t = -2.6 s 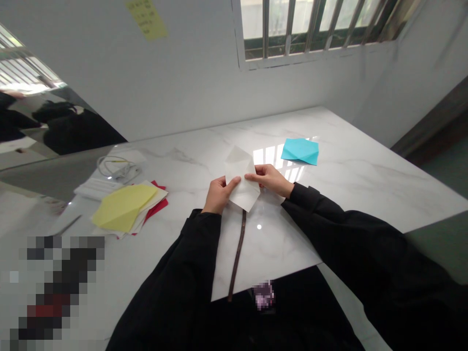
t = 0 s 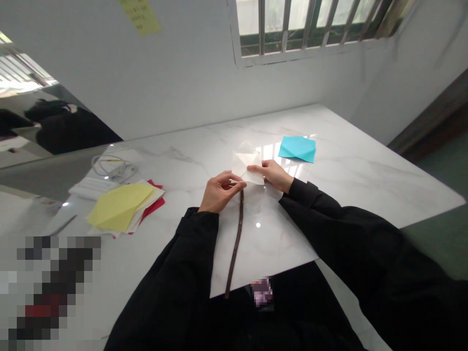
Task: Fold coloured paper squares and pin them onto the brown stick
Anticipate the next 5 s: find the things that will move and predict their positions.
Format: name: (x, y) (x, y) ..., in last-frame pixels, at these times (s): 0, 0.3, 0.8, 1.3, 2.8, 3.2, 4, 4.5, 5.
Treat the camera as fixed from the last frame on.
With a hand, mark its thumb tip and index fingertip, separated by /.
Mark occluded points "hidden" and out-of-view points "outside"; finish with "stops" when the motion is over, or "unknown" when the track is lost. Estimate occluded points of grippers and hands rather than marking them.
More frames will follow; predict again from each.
white folded paper square: (247, 164) (246, 162) (246, 165) (242, 171) (238, 173) (238, 174) (221, 167) stops
left hand: (248, 185)/(243, 184) (248, 184)/(245, 186) (249, 181)/(244, 186) (245, 181)/(232, 161) (236, 174)/(236, 184) (235, 175)/(233, 186) (219, 166)/(221, 174) (221, 168)/(224, 175) (227, 170)/(229, 174)
right hand: (247, 168)/(248, 172) (247, 168)/(248, 173) (245, 171)/(249, 176) (242, 173)/(242, 175) (241, 177)/(240, 179) (239, 178)/(241, 181) (242, 182)/(239, 158) (240, 176)/(241, 178) (240, 172)/(244, 176)

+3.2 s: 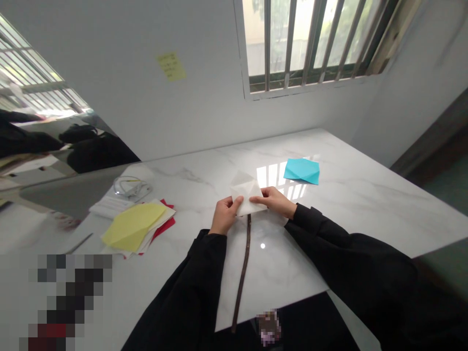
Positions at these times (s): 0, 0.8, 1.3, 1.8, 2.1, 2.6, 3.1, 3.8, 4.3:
white folded paper square: (247, 195) (231, 188) (233, 188) (234, 187) (236, 187) (238, 185) (247, 185) (250, 181) (246, 192)
left hand: (245, 196)/(243, 206) (230, 188)/(231, 194) (232, 189)/(233, 196) (237, 191)/(238, 194) (238, 190)/(239, 194) (242, 194)/(240, 197) (244, 195)/(244, 200) (240, 192)/(240, 202) (237, 191)/(238, 197)
right hand: (248, 199)/(249, 201) (252, 203)/(249, 180) (250, 198)/(250, 198) (250, 194)/(253, 197) (250, 194)/(252, 184) (248, 201)/(250, 198) (249, 194)/(252, 199) (251, 189)/(256, 196) (248, 199)/(252, 203)

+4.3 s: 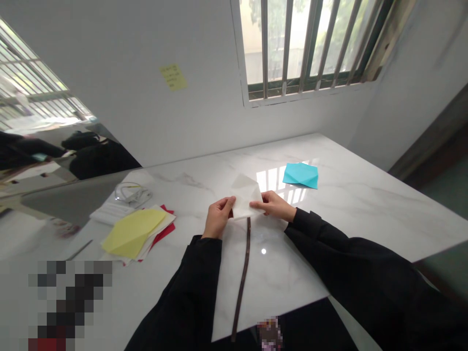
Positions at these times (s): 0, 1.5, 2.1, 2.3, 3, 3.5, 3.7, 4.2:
white folded paper square: (246, 197) (244, 207) (244, 206) (245, 207) (244, 210) (244, 213) stops
left hand: (237, 196)/(239, 202) (247, 206)/(237, 189) (237, 198)/(235, 196) (237, 200)/(236, 199) (237, 199)/(235, 199) (238, 199)/(232, 201) (238, 199)/(235, 200) (243, 204)/(244, 205)
right hand: (248, 204)/(253, 208) (247, 211)/(253, 215) (247, 210)/(252, 215) (247, 212)/(253, 215) (247, 216)/(249, 218) stops

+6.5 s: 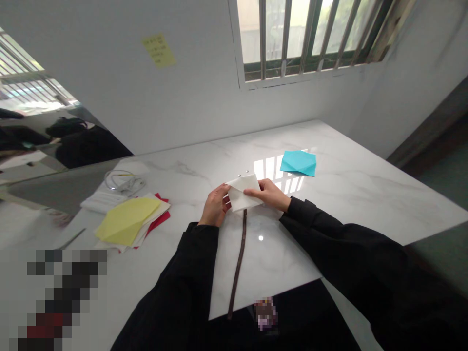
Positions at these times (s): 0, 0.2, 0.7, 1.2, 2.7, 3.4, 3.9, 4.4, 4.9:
left hand: (232, 185)/(235, 185) (231, 183)/(236, 186) (232, 184)/(231, 188) (245, 193)/(243, 189) (246, 194)/(244, 193) (241, 191)/(235, 185) (241, 190)/(238, 186) (241, 189)/(239, 196) (244, 192)/(240, 198)

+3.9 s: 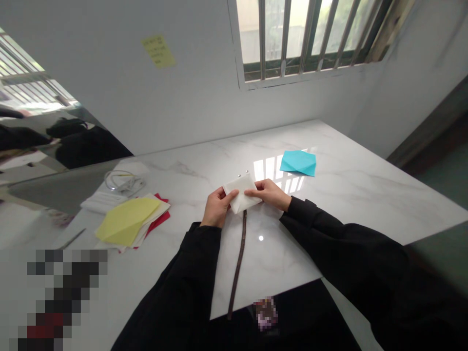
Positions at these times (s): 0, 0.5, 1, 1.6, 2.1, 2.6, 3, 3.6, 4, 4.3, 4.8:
white folded paper square: (241, 193) (242, 194) (241, 193) (217, 185) (219, 187) (218, 186) (226, 188) (237, 193) (237, 193) (239, 195) (241, 192)
small metal pin: hidden hidden hidden (241, 180) (241, 180) (240, 179) (254, 175) (260, 173) (250, 183) (245, 193) (245, 192)
left hand: (241, 190)/(238, 186) (241, 189)/(239, 196) (243, 192)/(240, 198) (217, 183)/(215, 185) (219, 184)/(217, 186) (217, 184)/(215, 186) (226, 185)/(224, 186) (238, 190)/(236, 193) (239, 191)/(237, 191) (241, 192)/(239, 192) (239, 190)/(241, 193)
right hand: (244, 193)/(244, 195) (244, 193)/(243, 195) (243, 193)/(245, 196) (256, 182)/(255, 182) (242, 181)/(241, 180) (242, 181)/(241, 181) (255, 177)/(257, 179) (258, 172)/(262, 176) (250, 180)/(252, 180) (244, 194)/(247, 193) (244, 193)/(246, 193)

